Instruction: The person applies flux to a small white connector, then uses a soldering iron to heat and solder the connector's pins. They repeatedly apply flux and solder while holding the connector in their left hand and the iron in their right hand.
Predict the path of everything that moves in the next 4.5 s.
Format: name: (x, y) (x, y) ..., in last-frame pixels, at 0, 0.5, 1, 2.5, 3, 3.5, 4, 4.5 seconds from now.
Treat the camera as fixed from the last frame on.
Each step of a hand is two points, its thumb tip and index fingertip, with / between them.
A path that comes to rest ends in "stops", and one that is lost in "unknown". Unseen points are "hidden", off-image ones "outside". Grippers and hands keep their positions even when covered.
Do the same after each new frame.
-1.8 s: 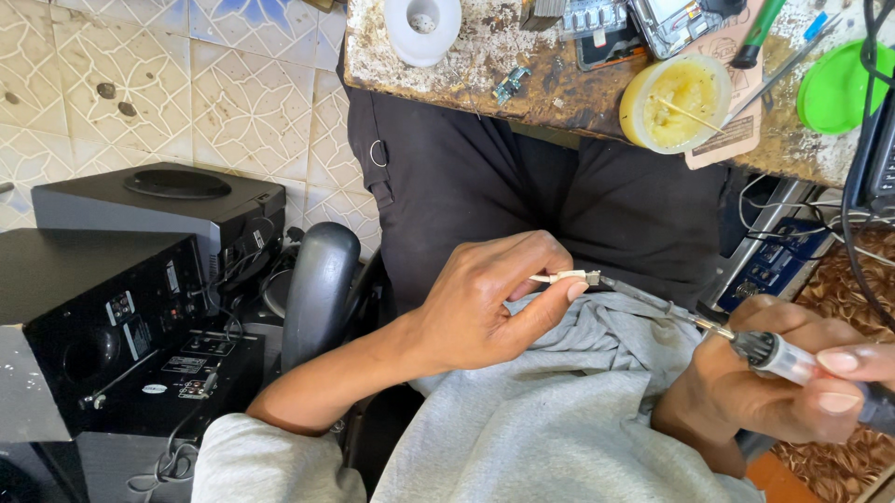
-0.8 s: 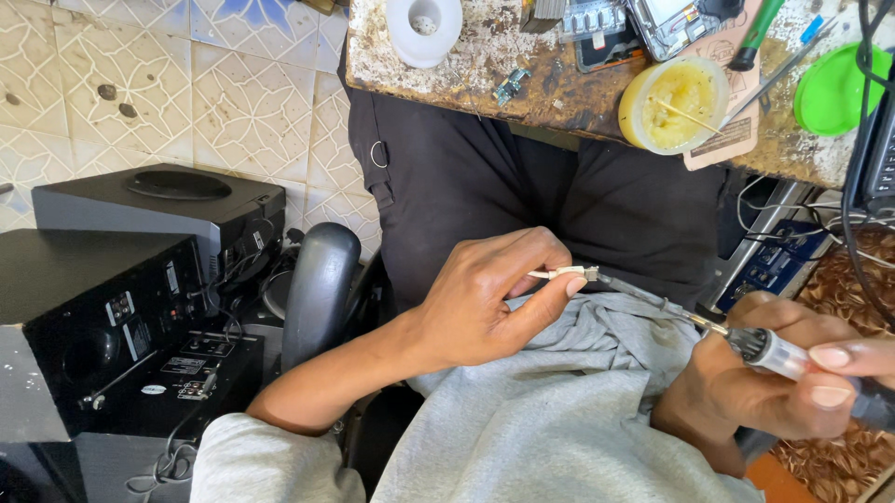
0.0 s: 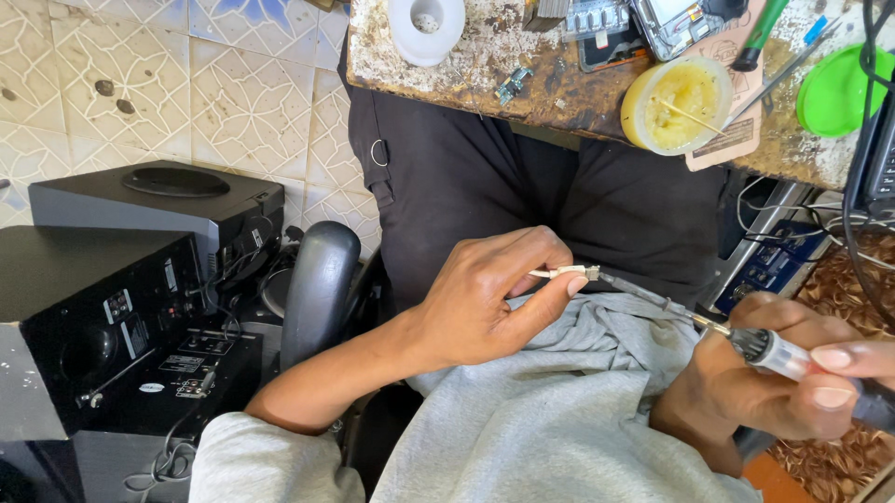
small white USB connector with short cable: (572, 271) (571, 271) (572, 271) (572, 272) (572, 272) (572, 273) (568, 261) (492, 149)
soldering iron: (758, 348) (759, 350) (754, 349) (758, 346) (755, 345) (756, 347) (759, 331) (755, 307)
left hand: (575, 276)/(559, 281) (574, 277)/(559, 280) (573, 277)/(560, 281) (576, 278)/(561, 281) (575, 279)/(561, 282) (576, 279)/(561, 282) (571, 267)/(560, 274) (488, 158)/(493, 164)
right hand: (819, 383)/(808, 359) (816, 380)/(808, 365) (814, 376)/(799, 368) (818, 379)/(808, 361) (816, 378)/(801, 362) (817, 379)/(811, 361) (826, 365)/(801, 353) (815, 333)/(826, 329)

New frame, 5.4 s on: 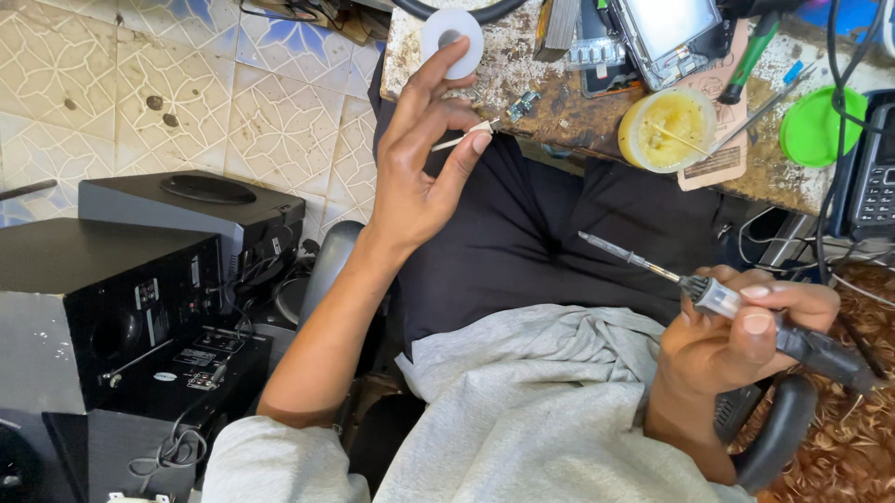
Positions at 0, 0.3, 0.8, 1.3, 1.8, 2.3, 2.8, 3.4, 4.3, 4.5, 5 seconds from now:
small white USB connector with short cable: (480, 129) (479, 136) (471, 144) (470, 173) (466, 172) (468, 172) (467, 171) (469, 171) (474, 177) (493, 202) (534, 246)
soldering iron: (703, 292) (703, 289) (682, 270) (601, 234) (586, 225) (585, 225) (574, 254) (557, 252) (576, 255) (630, 275) (711, 265)
white spool of solder wire: (452, 43) (461, 59) (484, 86) stops
left hand: (482, 134)/(484, 136) (476, 140)/(479, 147) (469, 155)/(469, 163) (463, 181)/(467, 186) (461, 183)/(469, 185) (462, 184)/(469, 185) (462, 182)/(469, 185) (463, 181)/(470, 183) (466, 187)/(473, 190) (486, 210)/(478, 218) (529, 254)/(498, 262)
right hand: (750, 299)/(759, 298) (750, 299)/(759, 296) (726, 285)/(726, 279) (636, 240)/(626, 232) (615, 229)/(607, 218) (615, 230)/(607, 219) (576, 282)/(594, 267) (556, 278)/(561, 269) (572, 286)/(586, 277) (645, 297)/(665, 287) (755, 264)/(727, 269)

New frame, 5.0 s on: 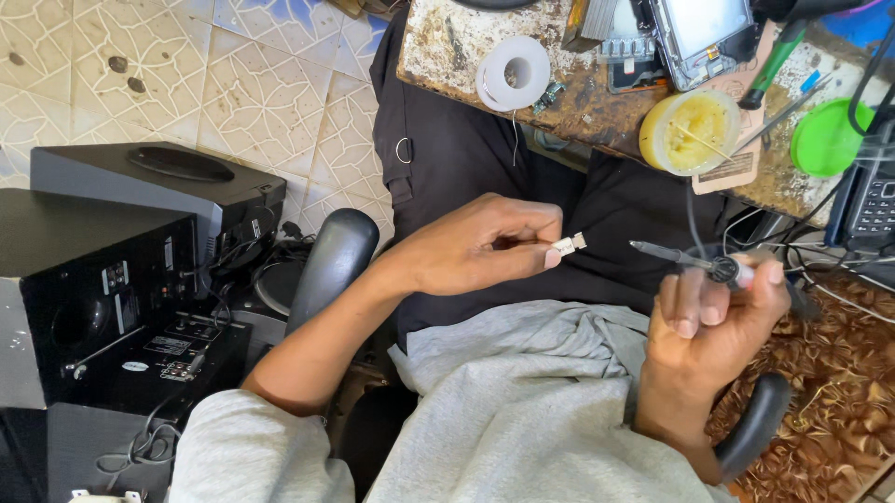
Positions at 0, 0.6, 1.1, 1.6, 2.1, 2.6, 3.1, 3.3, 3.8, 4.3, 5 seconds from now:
soldering iron: (727, 271) (722, 295) (721, 303) (717, 303) (719, 302) (722, 303) (720, 303) stops
right hand: (772, 272)/(744, 276) (768, 308)/(749, 303) (765, 315)/(749, 303) (759, 313)/(749, 304) (761, 311)/(751, 304) (762, 312)/(751, 305) (762, 313)/(752, 305) (761, 311)/(752, 305) (762, 313)/(750, 304) stops

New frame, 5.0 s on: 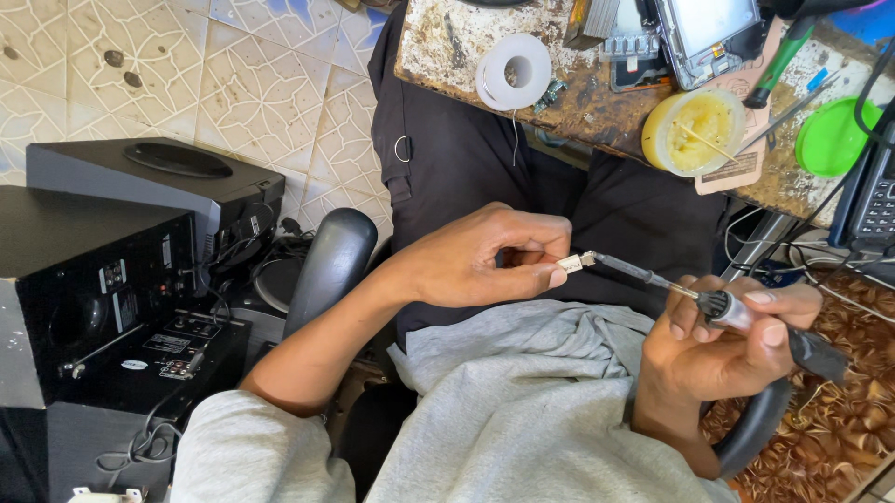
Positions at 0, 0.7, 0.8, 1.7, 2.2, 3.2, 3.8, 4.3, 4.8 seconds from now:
soldering iron: (717, 306) (719, 306) (725, 307) (719, 304) (725, 306) (726, 307) (723, 305) (722, 305) (750, 302)
right hand: (764, 318)/(749, 305) (766, 317)/(753, 306) (769, 318)/(755, 309) (767, 315)/(756, 307) (771, 317)/(759, 310) (773, 318)/(758, 309) (772, 315)/(756, 309) (768, 315)/(757, 307) (804, 332)/(793, 314)

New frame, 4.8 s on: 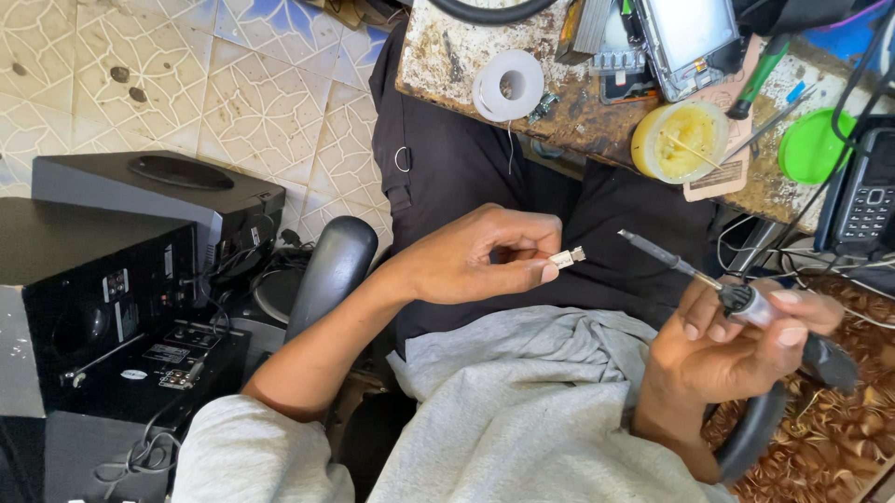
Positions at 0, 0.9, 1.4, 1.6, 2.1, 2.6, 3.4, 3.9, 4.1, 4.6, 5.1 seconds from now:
small white USB connector with short cable: (562, 260) (569, 266) (574, 278) (573, 279) (572, 279) (571, 278) (573, 277) (556, 244) stops
soldering iron: (740, 300) outside (788, 355) (772, 351) (757, 345) (746, 340) (757, 337) (726, 327) (712, 323) (706, 321) (705, 321)
left hand: (558, 272)/(525, 275) (564, 279)/(530, 284) (570, 289)/(531, 287) (566, 290)/(534, 290) (565, 292)/(533, 290) (563, 293)/(530, 289) (566, 284)/(533, 291) (548, 235)/(517, 272) (546, 233)/(515, 268) stops
right hand: (792, 328)/(780, 311) outside (847, 402)/(840, 358) (827, 376)/(820, 349) (784, 340)/(838, 378) (809, 341)/(806, 355) (827, 362)/(802, 340) (779, 367)/(782, 339) (760, 361)/(769, 339) (749, 363)/(762, 338) (744, 362)/(763, 338)

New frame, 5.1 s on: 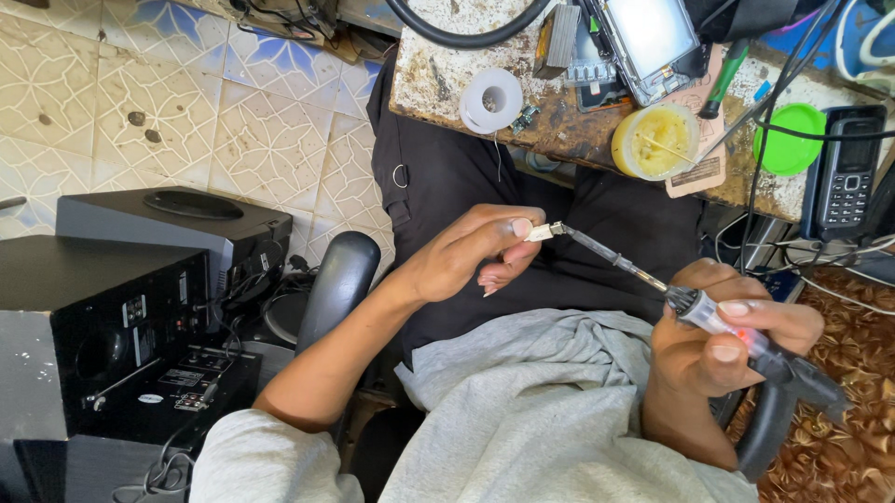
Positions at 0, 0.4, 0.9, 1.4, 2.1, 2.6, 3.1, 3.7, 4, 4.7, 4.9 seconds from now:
small white USB connector with short cable: (540, 233) (540, 233) (540, 232) (539, 229) (542, 227) (546, 224) (551, 233) (546, 244) (549, 255) (548, 266) (549, 266)
soldering iron: (688, 303) (686, 302) (684, 302) (689, 305) (679, 305) (865, 270) outside (808, 305) (755, 320) (724, 321) (724, 323)
left hand: (530, 225)/(503, 259) (530, 224)/(505, 260) (529, 224)/(504, 257) (529, 222)/(503, 255) (533, 220)/(507, 256) (543, 222)/(520, 256) (545, 246)/(534, 259) (540, 249)/(510, 266) (543, 258)/(506, 270) (544, 273)/(504, 273) (545, 272)/(506, 273)
right hand: (726, 338)/(745, 316) (725, 338)/(741, 314) (724, 335)/(739, 315) (725, 339)/(740, 320) (711, 343)/(732, 319) (823, 313)/(872, 304) outside (823, 342)/(765, 321) (791, 355)/(802, 323) (789, 356)/(768, 323) (788, 354)/(771, 328)

